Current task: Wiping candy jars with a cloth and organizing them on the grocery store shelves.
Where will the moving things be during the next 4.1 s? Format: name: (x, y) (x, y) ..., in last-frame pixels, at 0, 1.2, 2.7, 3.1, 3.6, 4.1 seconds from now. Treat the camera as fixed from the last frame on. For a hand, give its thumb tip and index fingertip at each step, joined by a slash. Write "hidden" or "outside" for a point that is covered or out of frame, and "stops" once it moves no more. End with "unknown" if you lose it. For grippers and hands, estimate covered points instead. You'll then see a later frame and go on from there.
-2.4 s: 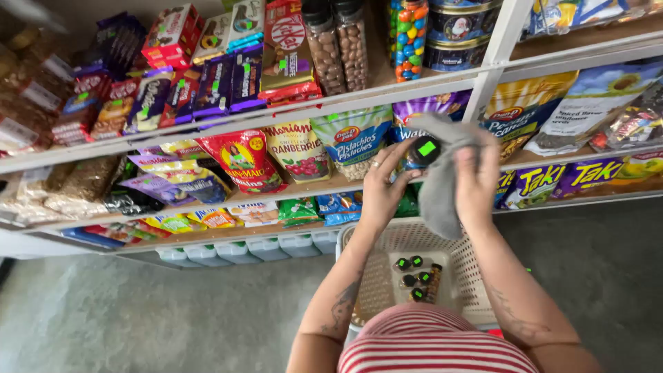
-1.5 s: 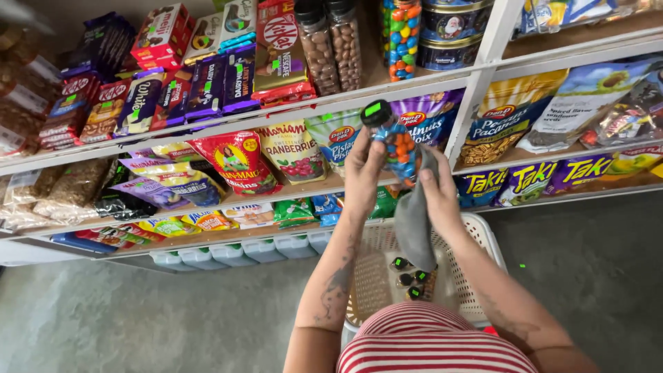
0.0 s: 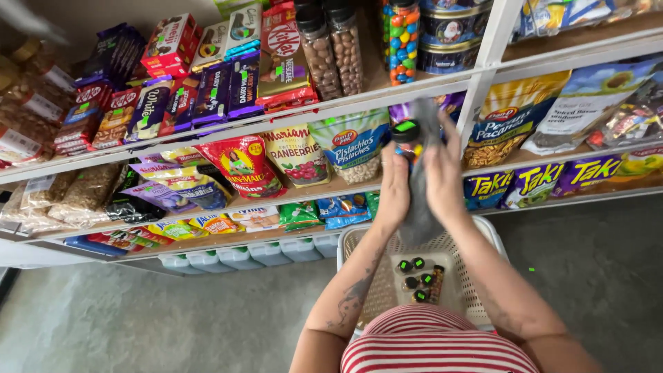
colorful candy jar with black lid: (409, 150) (402, 143) (414, 146) (375, 140) (406, 139) (383, 146)
gray cloth: (421, 181) (416, 147) (418, 188) (395, 223) (409, 212) (399, 217)
left hand: (400, 153)/(406, 134) (386, 148)/(391, 136) (397, 145)/(402, 133) (349, 134)/(374, 123) (389, 144)/(398, 147) (354, 141)/(373, 137)
right hand: (431, 149)/(423, 126) (412, 164)/(411, 149) (413, 162)/(421, 137) (403, 182)/(409, 158) (405, 157)/(408, 149) (403, 173)/(413, 151)

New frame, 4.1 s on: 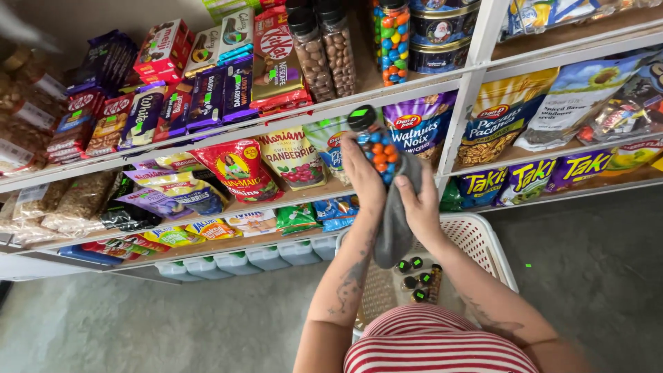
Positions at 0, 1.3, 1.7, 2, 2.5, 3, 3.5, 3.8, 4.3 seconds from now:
colorful candy jar with black lid: (377, 147) (384, 150) (408, 168) (387, 164) (397, 150) (388, 155) (391, 162) (386, 163) (395, 166)
gray cloth: (395, 218) (395, 196) (424, 186) (405, 184) (408, 189) (397, 225) (414, 225) (399, 237) (413, 190)
left hand: (349, 143)/(367, 138) (366, 140)/(375, 128) (389, 160)/(405, 156) (364, 149)/(396, 152) (376, 141)/(382, 135) (349, 145)/(383, 137) (370, 170)/(377, 141) (388, 182)/(372, 147) (382, 153)/(383, 144)
right hand: (398, 174)/(407, 152) (396, 190)/(401, 155) (427, 135)/(420, 125) (399, 185)/(400, 155) (401, 175)/(408, 156) (385, 195)/(406, 164) (405, 145)/(401, 152) (405, 176)/(394, 179) (417, 151)/(412, 123)

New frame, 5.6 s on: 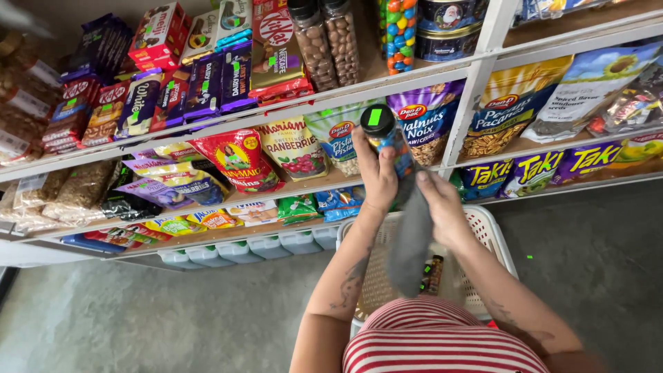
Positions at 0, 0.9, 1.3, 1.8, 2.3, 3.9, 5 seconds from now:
colorful candy jar with black lid: (390, 142) (386, 143) (407, 161) (406, 160) (389, 149) (396, 154) (418, 174)
gray cloth: (410, 236) (402, 160) (423, 171) (422, 128) (402, 221) (402, 218) (445, 180)
left hand: (385, 149)/(369, 122) (370, 130)/(374, 120) (388, 133)/(396, 125) (393, 137)/(403, 139) (363, 127)/(374, 121) (372, 143)/(394, 137) (408, 163)/(406, 146)
right hand: (417, 166)/(409, 174) (400, 171)/(402, 133) (422, 150)/(417, 116) (407, 149)/(402, 138) (399, 173)/(406, 146) (416, 148)/(404, 149) (453, 150)/(443, 152)

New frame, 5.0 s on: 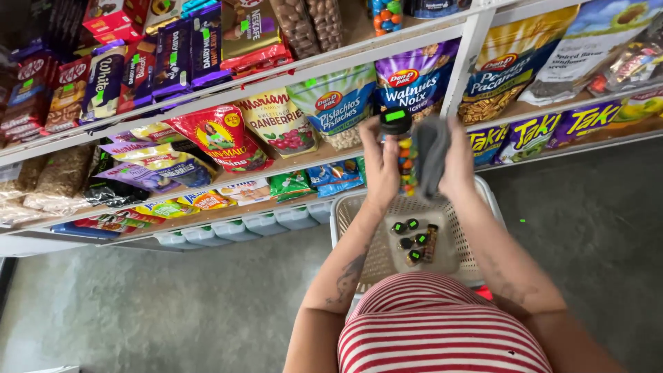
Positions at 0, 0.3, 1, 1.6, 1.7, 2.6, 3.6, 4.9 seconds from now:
colorful candy jar with black lid: (402, 151) (376, 117) (375, 122) (398, 145) (410, 156) (378, 122) (397, 119) (410, 176)
gray cloth: (432, 155) (393, 134) (400, 168) (405, 205) (403, 220) (390, 153) (410, 131) (418, 213)
left hand: (391, 141)/(389, 121) (373, 125)/(374, 122) (366, 116)/(364, 111) (375, 148)/(378, 119) (391, 177)/(395, 137) (371, 124)/(376, 125) (386, 122)/(391, 111) (421, 189)/(407, 161)
right hand: (440, 123)/(431, 124) (386, 161)/(389, 117) (393, 160)/(397, 131) (422, 141)/(405, 143) (416, 152)/(409, 157) (383, 173)/(395, 133) (415, 122)/(418, 94) (419, 168)/(407, 178)

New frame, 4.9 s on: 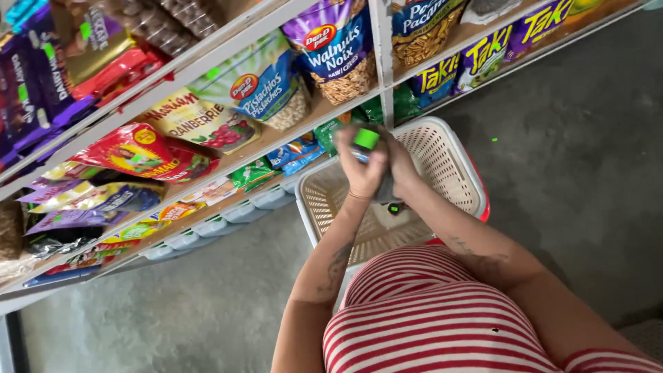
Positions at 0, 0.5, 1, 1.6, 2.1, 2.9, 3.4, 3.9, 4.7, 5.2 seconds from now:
colorful candy jar with black lid: (365, 147) (348, 158) (259, 126) outside outside outside outside outside outside outside
gray cloth: (385, 181) (381, 169) (376, 155) (369, 157) stops
left hand: (379, 159)/(358, 130) (349, 154)/(324, 148) (280, 127)/(241, 83) outside outside (178, 4)/(173, 6) (185, 27)/outside (201, 32)/outside outside outside
right hand: (375, 131)/(367, 144) (365, 135)/(372, 136) (358, 143)/(359, 144) outside (188, 3)/outside (199, 1)/outside (232, 20)/outside (235, 27)/outside (233, 24)/outside (229, 31)/outside

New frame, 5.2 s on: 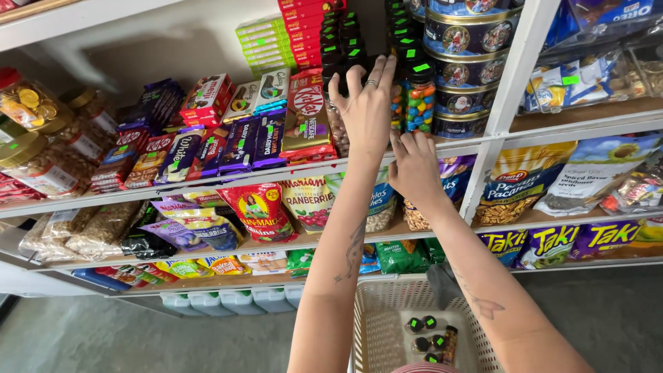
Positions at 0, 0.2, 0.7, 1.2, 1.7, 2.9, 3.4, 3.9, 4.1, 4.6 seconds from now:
colorful candy jar with black lid: (396, 102) (372, 133) stops
gray cloth: (442, 285) (442, 285) (442, 285) (442, 285) (435, 278) (443, 311) (468, 274) (440, 262) (425, 259) (426, 276)
colorful candy jar with black lid: (413, 325) (413, 325) (413, 325) (413, 325) (413, 325) (429, 286) (428, 266) (415, 267) (409, 272) (400, 255)
left hand: (387, 86)/(390, 55) (400, 116)/(395, 98) (389, 150)/(387, 131) (411, 229)/(427, 215) (397, 338)/(399, 326) (414, 281)/(417, 274) (412, 268)/(424, 253) (400, 245)/(416, 244) (400, 242)/(413, 235) (378, 214)/(396, 209)
right hand: (397, 162)/(393, 132) (396, 159)/(395, 149) (398, 161)/(392, 131) (459, 217)/(443, 206) (437, 288)/(452, 273) (436, 322)/(449, 292) (457, 269)/(455, 251) (444, 258)/(459, 235) (427, 239)/(424, 223) (415, 237)/(421, 207)

